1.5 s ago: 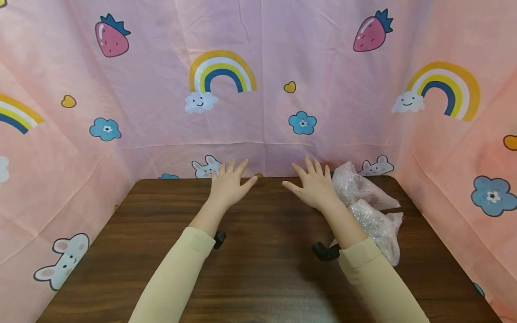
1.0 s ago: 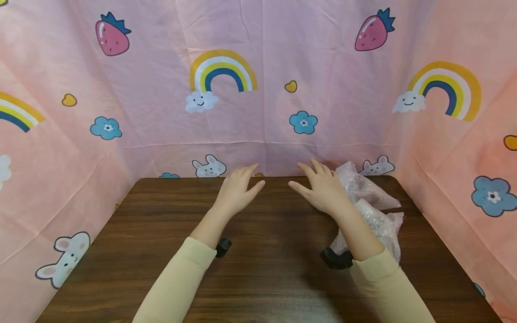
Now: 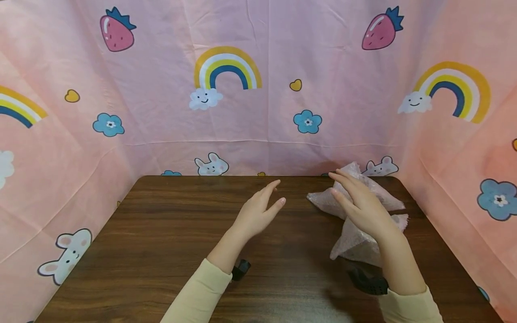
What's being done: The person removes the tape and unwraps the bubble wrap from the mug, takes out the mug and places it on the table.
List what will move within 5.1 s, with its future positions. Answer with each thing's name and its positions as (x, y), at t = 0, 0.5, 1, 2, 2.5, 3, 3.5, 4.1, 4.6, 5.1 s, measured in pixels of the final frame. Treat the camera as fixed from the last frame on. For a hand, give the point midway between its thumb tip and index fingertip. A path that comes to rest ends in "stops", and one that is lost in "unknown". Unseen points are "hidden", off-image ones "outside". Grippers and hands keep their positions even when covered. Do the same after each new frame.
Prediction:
clear bubble wrap sheet: (360, 242) (360, 242) (360, 242) (360, 242) (360, 242) (372, 237) (374, 237) (373, 238) (373, 239) (369, 237)
left hand: (275, 189) (284, 196) (299, 206) (321, 218) (336, 226) (342, 228) (346, 230) (343, 228) (343, 228) (338, 224)
right hand: (322, 182) (348, 186) (366, 195) (390, 207) (393, 209) (393, 210) (389, 213) (384, 216) (380, 215) (375, 213)

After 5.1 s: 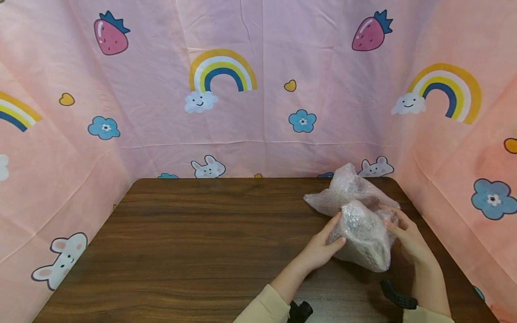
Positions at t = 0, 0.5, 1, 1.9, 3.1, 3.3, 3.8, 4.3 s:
clear bubble wrap sheet: (363, 237) (356, 231) (345, 225) (319, 221) (290, 219) (288, 220) (286, 221) (284, 222)
left hand: (334, 225) (328, 217) (318, 213) (292, 208) (263, 207) (262, 207) (259, 208) (257, 210)
right hand: (370, 213) (365, 208) (356, 202) (334, 201) (304, 200) (302, 200) (298, 203) (297, 204)

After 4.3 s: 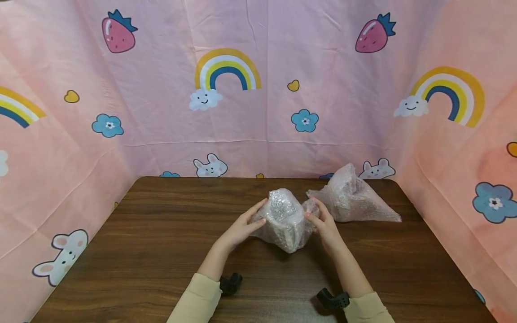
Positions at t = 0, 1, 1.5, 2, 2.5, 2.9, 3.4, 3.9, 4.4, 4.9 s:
clear bubble wrap sheet: (285, 222) (279, 222) (275, 225) (274, 227) (274, 226) (274, 227) (275, 228) (284, 231) stops
right hand: (298, 204) (281, 205) (265, 217) (262, 219) (265, 223) (266, 223) (268, 224) (276, 219) (281, 211) (286, 203)

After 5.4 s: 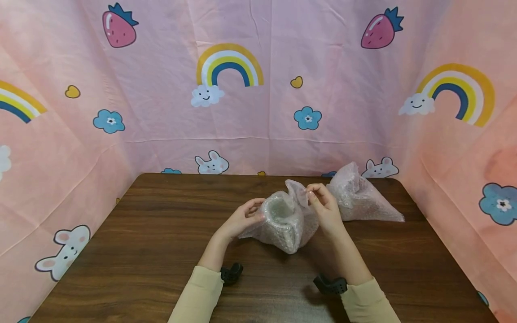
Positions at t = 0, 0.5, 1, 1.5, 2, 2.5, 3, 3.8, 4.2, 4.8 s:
clear bubble wrap sheet: (287, 224) (289, 224) (289, 223) (289, 223) (290, 222) (286, 222) (286, 221) (286, 219) (286, 217) (281, 211)
left hand: (258, 208) (259, 210) (260, 210) (260, 210) (259, 208) (262, 209) (263, 211) (260, 203) (258, 199) (250, 191)
right hand: (299, 192) (307, 193) (317, 191) (319, 197) (305, 214) (287, 218) (284, 221) (282, 221) (282, 220) (278, 216)

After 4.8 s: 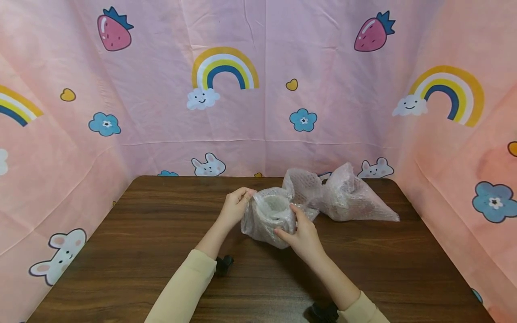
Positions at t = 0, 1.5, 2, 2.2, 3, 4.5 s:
clear bubble wrap sheet: (277, 212) (265, 198) (265, 198) (265, 199) (263, 199) (268, 203)
left hand: (246, 192) (214, 194) (221, 199) (225, 200) (229, 200) (235, 209)
right hand: (274, 217) (272, 214) (273, 214) (273, 214) (278, 207) (306, 198)

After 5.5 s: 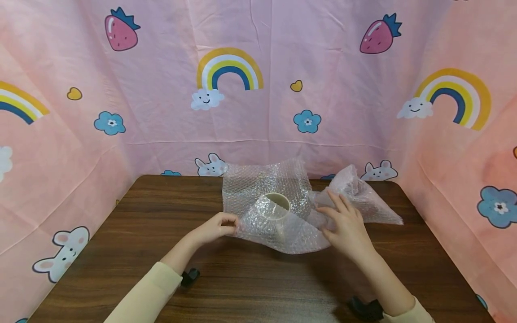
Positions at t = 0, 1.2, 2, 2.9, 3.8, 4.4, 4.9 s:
clear bubble wrap sheet: (273, 214) (276, 235) (277, 237) stops
left hand: (228, 232) (240, 237) (238, 244) (237, 251) (244, 247) (260, 232) (265, 232)
right hand: (311, 219) (302, 252) (301, 252) unknown

